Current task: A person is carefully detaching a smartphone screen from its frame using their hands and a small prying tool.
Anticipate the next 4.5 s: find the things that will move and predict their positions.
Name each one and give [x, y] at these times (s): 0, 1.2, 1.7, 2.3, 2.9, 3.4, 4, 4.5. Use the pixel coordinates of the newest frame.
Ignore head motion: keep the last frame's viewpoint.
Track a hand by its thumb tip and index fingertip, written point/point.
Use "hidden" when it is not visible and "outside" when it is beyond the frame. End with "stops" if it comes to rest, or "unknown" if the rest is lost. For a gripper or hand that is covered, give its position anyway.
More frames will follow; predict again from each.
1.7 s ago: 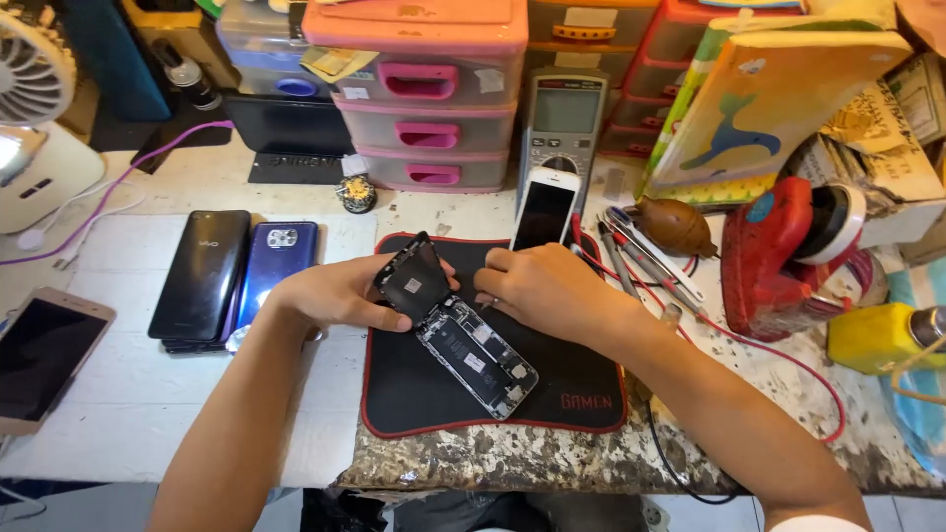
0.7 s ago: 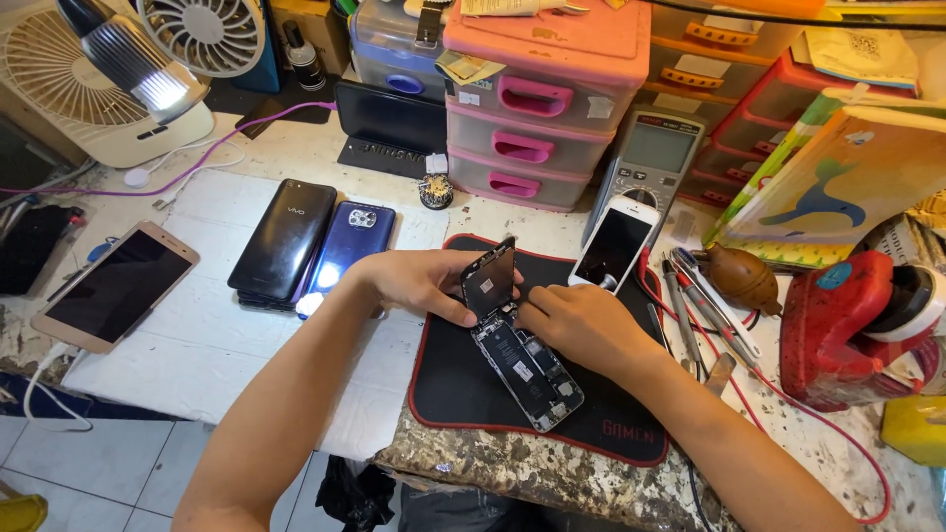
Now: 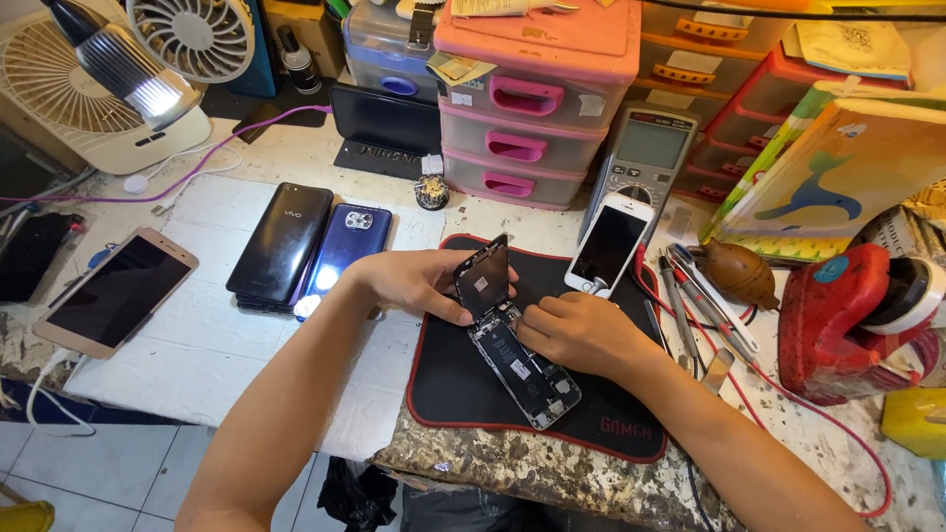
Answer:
right hand: [516, 324]/[539, 335] [520, 315]/[533, 323] [519, 323]/[535, 332] [522, 309]/[532, 313] [523, 299]/[529, 301] stops

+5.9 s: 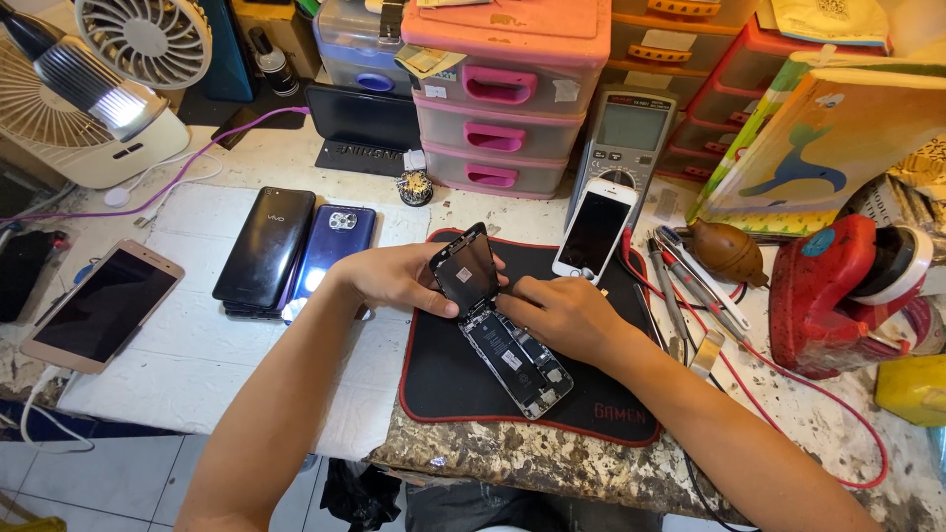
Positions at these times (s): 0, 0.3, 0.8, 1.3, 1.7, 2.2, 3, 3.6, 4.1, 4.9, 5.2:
small thin metal prying tool: hidden hidden hidden hidden hidden [527, 333] [527, 335] [530, 339] [537, 332] [533, 319] [535, 313]
right hand: [510, 302]/[501, 300] [507, 313]/[510, 312] [506, 313]/[513, 314] [510, 311]/[513, 312] [510, 313]/[511, 312] [511, 313]/[514, 313] [510, 312]/[510, 310] [507, 317]/[508, 315] [521, 305]/[521, 306] [520, 298]/[521, 295] [527, 289]/[529, 289]

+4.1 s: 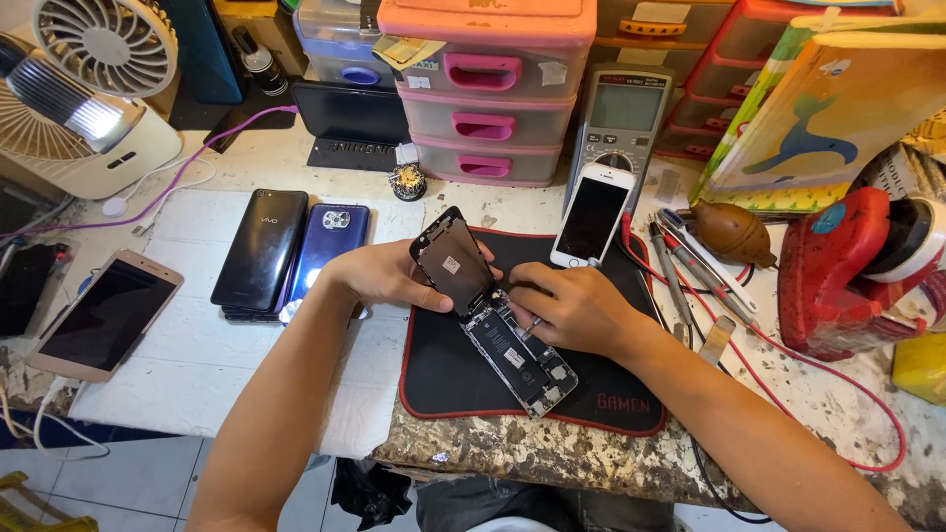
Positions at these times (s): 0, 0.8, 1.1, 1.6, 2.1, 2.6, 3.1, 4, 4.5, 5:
small thin metal prying tool: [534, 325] [530, 312] [532, 305] [534, 302] [535, 297] [530, 306] [523, 310] [522, 316] [524, 317] [530, 319]
right hand: [516, 298]/[516, 299] [516, 290]/[517, 288] [523, 281]/[526, 281] [525, 275]/[526, 275] [515, 279]/[513, 275] [518, 284]/[508, 280] [511, 291]/[509, 289] [502, 298]/[496, 294] [506, 299]/[505, 297] [514, 299]/[518, 302]

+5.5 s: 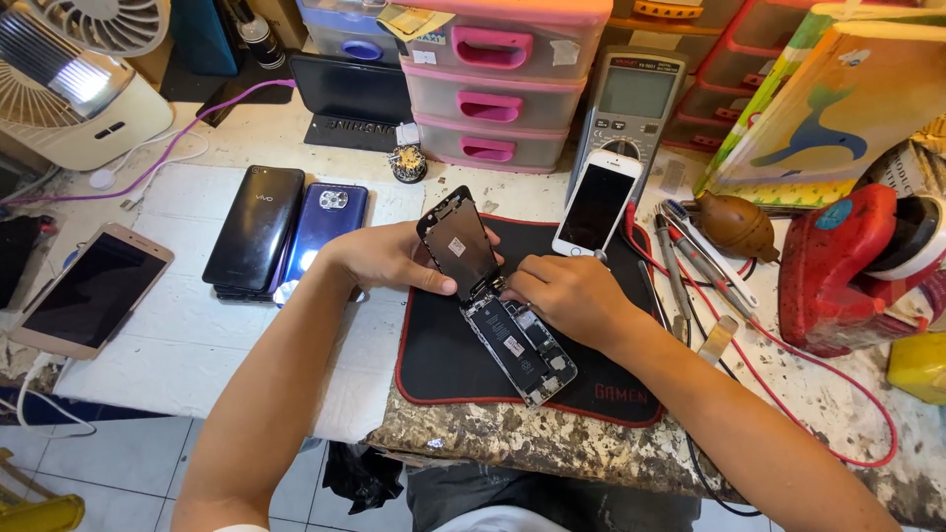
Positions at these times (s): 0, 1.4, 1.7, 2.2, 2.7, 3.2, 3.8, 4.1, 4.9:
right hand: [506, 288]/[519, 289] [513, 298]/[524, 308] [514, 299]/[524, 308] [515, 296]/[519, 299] [514, 296]/[521, 301] [509, 290]/[520, 298] [509, 297]/[523, 306] [511, 297]/[520, 303] [511, 292]/[508, 294]

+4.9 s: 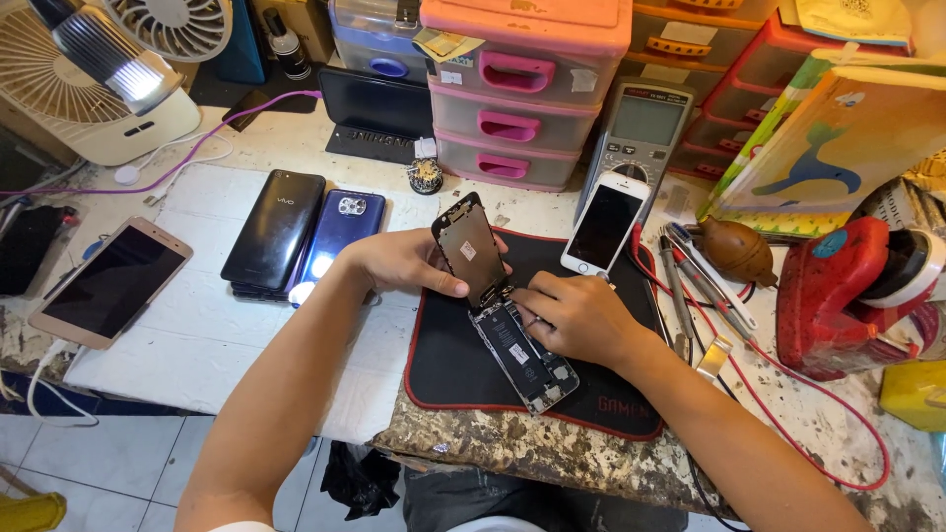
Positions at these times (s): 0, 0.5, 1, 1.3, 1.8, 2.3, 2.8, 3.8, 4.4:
smartphone screen panel with metal backing: [469, 247] [471, 249] [471, 249] [472, 249] [464, 230] [471, 222] [470, 217] [440, 207] [440, 208]
small thin metal prying tool: [535, 322] hidden hidden hidden [568, 298] [622, 308] [566, 295] [572, 322] [585, 318]
left hand: [471, 289]/[500, 260] [473, 289]/[504, 260] [474, 291]/[503, 263] [475, 290]/[504, 264] [474, 276]/[508, 230] [431, 208]/[509, 202] [426, 202]/[517, 194] [399, 223]/[501, 172] [400, 225]/[502, 175]
right hand: [522, 302]/[519, 304] [520, 296]/[519, 294] [518, 295]/[524, 304] [521, 297]/[529, 307] [546, 274]/[538, 265] [579, 272]/[580, 260] [522, 280]/[510, 263] [524, 293]/[516, 296] [531, 291]/[531, 275]

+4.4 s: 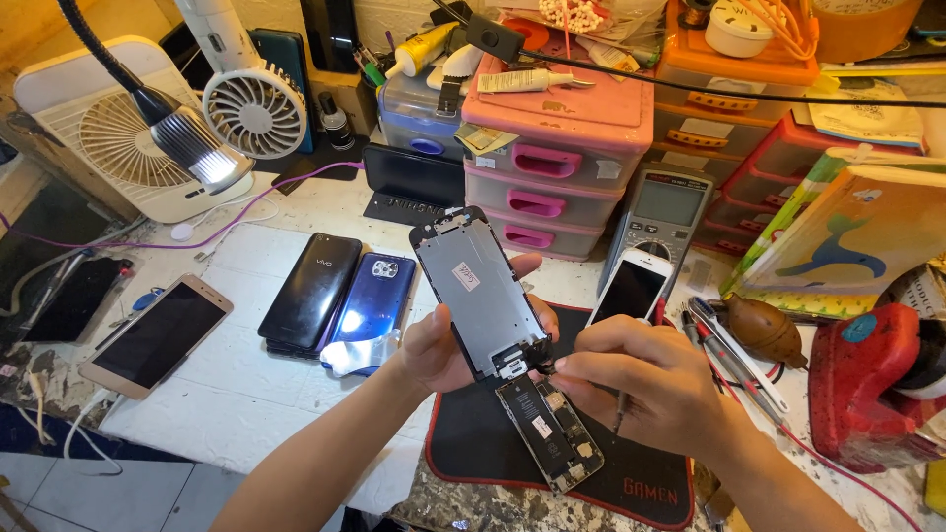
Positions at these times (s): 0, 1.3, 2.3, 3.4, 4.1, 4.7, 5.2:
smartphone screen panel with metal backing: [479, 293] [476, 294] [469, 297] [467, 308] [464, 323] [464, 322] [462, 331]
small thin metal prying tool: [619, 411] [605, 406] [604, 413] [616, 380] [598, 387] [607, 369] [613, 435]
left hand: [442, 310]/[537, 262] [446, 320]/[535, 261] [441, 333]/[527, 259] [437, 349]/[525, 269] [457, 381]/[516, 283] [458, 386]/[517, 285] [447, 389]/[508, 295]
right hand: [565, 378]/[565, 363] [557, 375]/[553, 364] [552, 375]/[547, 369] [565, 359]/[557, 348] [564, 353]/[555, 353] [565, 352]/[564, 357] [571, 384]/[561, 379]

